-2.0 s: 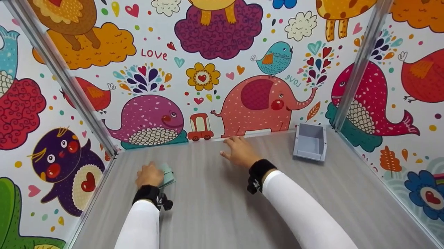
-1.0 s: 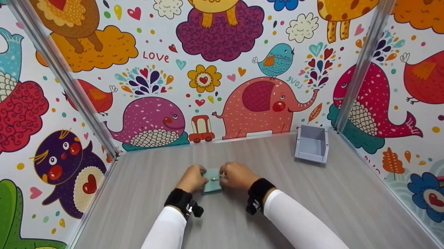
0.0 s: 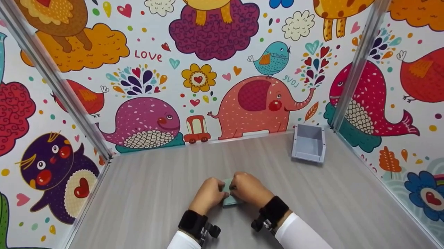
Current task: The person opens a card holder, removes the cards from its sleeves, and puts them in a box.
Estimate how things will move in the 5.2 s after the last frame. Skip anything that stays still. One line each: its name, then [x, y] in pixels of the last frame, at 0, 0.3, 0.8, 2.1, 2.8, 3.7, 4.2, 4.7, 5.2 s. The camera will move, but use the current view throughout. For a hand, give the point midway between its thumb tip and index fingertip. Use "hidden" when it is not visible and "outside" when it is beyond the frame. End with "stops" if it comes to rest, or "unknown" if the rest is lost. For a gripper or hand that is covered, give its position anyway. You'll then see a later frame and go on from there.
left hand: [226, 192] [226, 197] [228, 200] [228, 197] [231, 190] [229, 187] [216, 186] [216, 192] [215, 195]
right hand: [232, 195] [233, 195] [236, 194] [245, 190] [237, 183] [235, 183] [241, 186] [242, 183] [246, 187]

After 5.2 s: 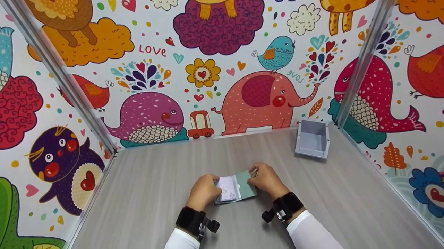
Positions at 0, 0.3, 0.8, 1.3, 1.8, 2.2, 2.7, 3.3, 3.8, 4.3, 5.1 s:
mint green card holder: [236, 187] [236, 188] [236, 188] [236, 188] [235, 189] [237, 189] [236, 191] [236, 193] stops
left hand: [218, 189] [218, 190] [224, 190] [223, 194] [221, 193] [224, 195] stops
right hand: [249, 181] [250, 183] [250, 184] [242, 174] [238, 185] [238, 185] [237, 186] [238, 184] [240, 185] [238, 189] [240, 192]

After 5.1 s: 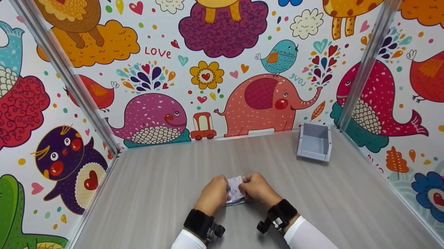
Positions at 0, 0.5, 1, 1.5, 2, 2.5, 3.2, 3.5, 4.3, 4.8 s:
mint green card holder: [237, 198] [238, 198] [241, 190] stops
pale pink printed card: [236, 188] [239, 187] [252, 173] [273, 154] [303, 139] [317, 138] [309, 140] [307, 143] [306, 143] [306, 147]
right hand: [242, 193] [247, 187] [256, 175] [276, 156] [307, 141] [320, 141] [312, 147] [311, 147] [307, 152] [309, 146]

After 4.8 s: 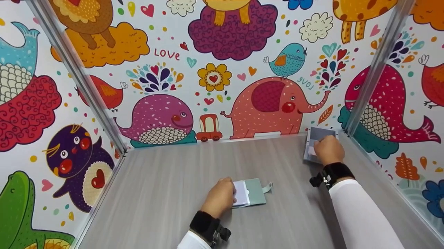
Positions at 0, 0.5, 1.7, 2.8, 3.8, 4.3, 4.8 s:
left hand: [234, 201] [233, 201] [233, 201] [231, 194] [233, 197] [234, 196] [231, 191]
right hand: [317, 150] [306, 143] [249, 187] [252, 189] [246, 192] [244, 198] [250, 194]

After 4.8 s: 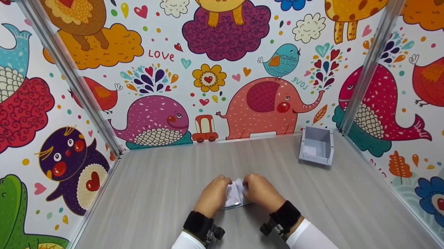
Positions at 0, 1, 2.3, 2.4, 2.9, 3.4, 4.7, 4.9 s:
left hand: [227, 192] [228, 199] [230, 201] stops
right hand: [246, 194] [254, 185] [242, 189] [242, 188] [242, 193] stops

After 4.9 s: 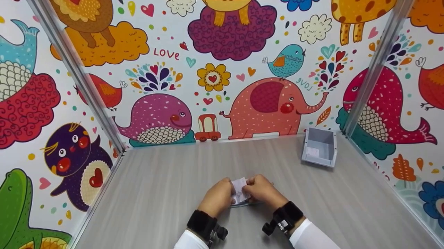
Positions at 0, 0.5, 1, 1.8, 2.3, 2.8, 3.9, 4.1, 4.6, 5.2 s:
pale pink printed card: [240, 190] [242, 189] [255, 175] [296, 144] [317, 140] [313, 147] [311, 148] [311, 152] stops
right hand: [244, 195] [247, 193] [259, 178] [298, 147] [319, 147] [317, 154] [312, 158] [312, 154] [302, 146] [277, 154]

